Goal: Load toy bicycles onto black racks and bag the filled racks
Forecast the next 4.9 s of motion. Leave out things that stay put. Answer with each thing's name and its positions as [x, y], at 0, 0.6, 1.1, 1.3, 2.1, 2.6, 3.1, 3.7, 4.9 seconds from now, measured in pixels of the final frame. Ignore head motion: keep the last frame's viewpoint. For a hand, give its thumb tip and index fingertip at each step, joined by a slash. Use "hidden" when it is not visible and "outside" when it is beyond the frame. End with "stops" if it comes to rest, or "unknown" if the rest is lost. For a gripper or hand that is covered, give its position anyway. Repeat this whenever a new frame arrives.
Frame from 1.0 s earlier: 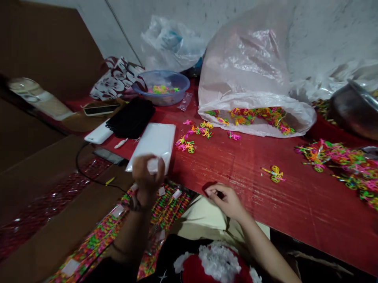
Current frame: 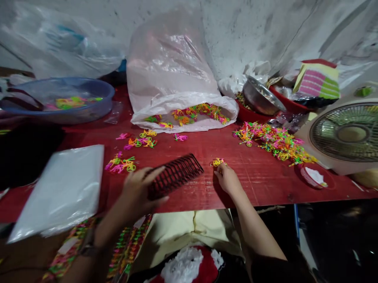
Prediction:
black slotted plastic rack: hidden [204, 174] [206, 173] [205, 173] [207, 181] [204, 183] [207, 177] [206, 175] [204, 174]
yellow toy bicycle: [218, 163] [183, 169] [181, 176] [181, 175] [184, 175] [183, 178] stops
pink toy bicycle with red wheels: hidden hidden hidden hidden [225, 147] [222, 164] [203, 190] [196, 194] [191, 195]
right hand: [217, 171]/[218, 171] [177, 176]/[177, 174] [181, 180]/[178, 181] [186, 174]/[182, 174] [228, 152]/[230, 152] [222, 171]/[220, 172] [195, 197]/[194, 194] [193, 198]/[190, 198] [189, 198]/[185, 182]

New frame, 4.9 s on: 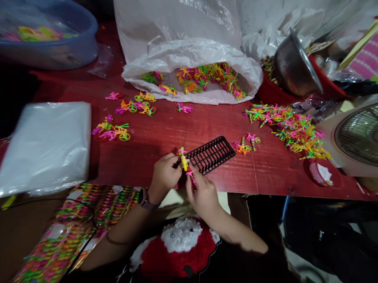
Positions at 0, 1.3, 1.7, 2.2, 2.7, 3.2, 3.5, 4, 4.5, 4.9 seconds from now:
black slotted plastic rack: [209, 156] [211, 157] [210, 157] [211, 159] [214, 160] [215, 156] [213, 154] [214, 155] [215, 158] [217, 156]
pink toy bicycle with red wheels: [191, 178] [199, 180] [197, 182] [196, 181] [198, 182] [199, 178] [198, 177] [200, 178] stops
orange toy bicycle with yellow wheels: [242, 147] [242, 147] [242, 147] [242, 147] [240, 145] [195, 154] [193, 157] stops
pink toy bicycle with green wheels: [253, 140] [253, 140] [253, 140] [253, 140] [255, 139] [255, 139] [255, 139] [255, 139] [248, 141] [221, 164]
left hand: [182, 161]/[183, 165] [183, 162]/[182, 167] [182, 162]/[180, 168] [183, 162]/[185, 165] [187, 183]/[188, 176] [185, 175]/[187, 174] [187, 178]/[195, 168] [188, 176]/[194, 170] [187, 176]/[193, 169] [185, 175]/[191, 166]
right hand: [189, 181]/[186, 164] [189, 184]/[195, 166] [190, 182]/[188, 168] [254, 148]/[243, 139] [235, 147]/[236, 145] [193, 161]/[187, 159] [194, 164]/[187, 161] [196, 160]/[189, 156] [244, 150]/[246, 152] [205, 171]/[204, 169]

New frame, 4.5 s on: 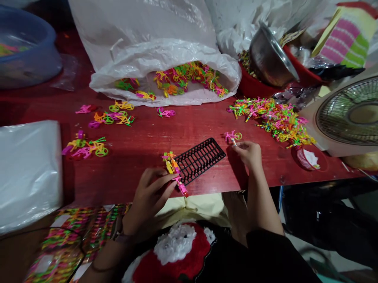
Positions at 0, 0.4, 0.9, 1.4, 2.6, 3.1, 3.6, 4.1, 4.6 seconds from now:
pink toy bicycle with green wheels: [233, 138] [204, 167] [209, 164] [208, 165] [217, 172] [185, 210] [182, 229] [175, 242] [171, 192]
orange and green toy bicycle: [98, 147] [98, 147] [98, 144] [82, 144] [130, 178] [154, 204] [151, 202] [160, 203] [144, 195]
left hand: [172, 183]/[177, 175] [170, 182]/[174, 172] [107, 150]/[106, 144] [84, 146]/[81, 145] [113, 177]/[114, 176] [140, 206]/[141, 202] [138, 201]/[135, 201] [112, 196]/[110, 200] [127, 193]/[119, 196]
right hand: [231, 147]/[233, 148] [190, 175]/[190, 173] [202, 163]/[197, 169] [200, 165]/[197, 170] [203, 171]/[197, 164] [156, 204]/[162, 208] [159, 205]/[165, 216] [163, 213]/[162, 217] [156, 198]/[162, 184]

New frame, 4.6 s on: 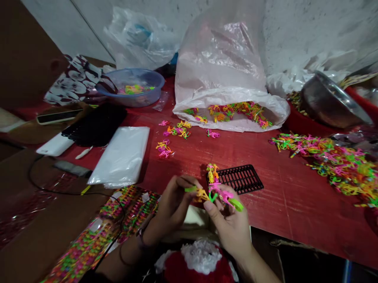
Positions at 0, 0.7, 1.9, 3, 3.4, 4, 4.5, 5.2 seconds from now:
pink toy bicycle with green wheels: [228, 197] [255, 193] [257, 208] [253, 216] [261, 240] [265, 247] [266, 247] [263, 243]
orange and green toy bicycle: [201, 194] [201, 189] [146, 83] hidden hidden hidden hidden hidden
left hand: [191, 188]/[188, 188] [204, 200]/[200, 194] [155, 94]/[153, 96] [236, 217]/[243, 211] [244, 235]/[252, 228] [245, 241]/[248, 237] [240, 240]/[244, 238] [239, 240]/[243, 241]
right hand: [209, 201]/[211, 191] [240, 190]/[233, 195] [246, 204]/[242, 198] [251, 216]/[253, 215] [257, 244]/[263, 240] [253, 255]/[270, 249] [253, 263]/[271, 242] [254, 258]/[259, 236]

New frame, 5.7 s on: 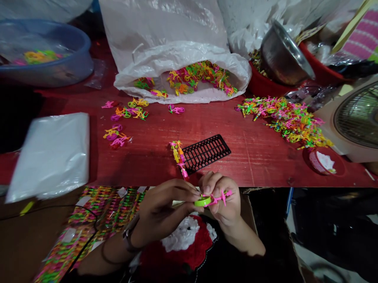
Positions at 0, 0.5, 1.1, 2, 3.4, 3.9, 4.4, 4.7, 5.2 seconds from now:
pink toy bicycle with green wheels: [214, 200] [212, 195] [214, 198] [214, 194] [217, 209] [218, 209] [214, 203] [201, 184] [202, 179]
left hand: [198, 205]/[198, 202] [197, 202]/[201, 196] [199, 201]/[205, 202] [192, 200]/[201, 201] [192, 213]/[200, 214] [193, 221]/[204, 216] [185, 205]/[198, 204] [184, 191]/[187, 187] [189, 189]/[189, 176]
right hand: [208, 212]/[212, 199] [206, 205]/[210, 195] [209, 204]/[212, 196] [206, 201]/[209, 192] [206, 218]/[212, 209] [210, 218]/[214, 209] [205, 217]/[214, 195] [193, 195]/[196, 186] [199, 186]/[201, 176]

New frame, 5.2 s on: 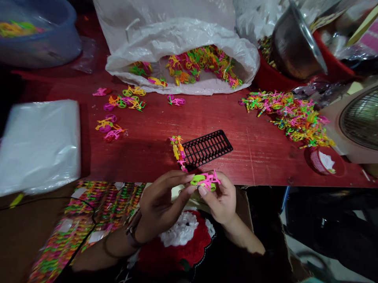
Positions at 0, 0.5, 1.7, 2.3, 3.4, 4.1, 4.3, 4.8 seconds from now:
black slotted plastic rack: [207, 149] [207, 149] [206, 145] [207, 145] [211, 153] [214, 163] stops
yellow toy bicycle: [175, 149] [175, 149] [176, 148] [176, 147] [178, 146] [181, 156] stops
pink toy bicycle with red wheels: [182, 166] [182, 166] [186, 169] [187, 170] [188, 177] [184, 180] stops
orange toy bicycle with yellow wheels: [180, 147] [180, 147] [181, 146] [181, 145] [184, 147] [187, 154] stops
pink toy bicycle with green wheels: [205, 181] [199, 200] [191, 167] [190, 168] [192, 176] [188, 177] stops
green and pink toy bicycle: hidden hidden hidden hidden hidden [236, 139] [232, 137] [202, 153]
left hand: [190, 190]/[191, 179] [190, 201]/[193, 188] [179, 165]/[180, 164] [185, 164]/[183, 159] [189, 165]/[191, 164] [171, 170]/[176, 166] [179, 174]/[184, 171] [184, 181]/[188, 178]
right hand: [201, 187]/[204, 176] [188, 207]/[187, 192] [192, 169]/[191, 173] [192, 168]/[187, 170] [252, 116]/[252, 115] [238, 148]/[240, 147] [235, 143]/[235, 145] [195, 158]/[193, 155]

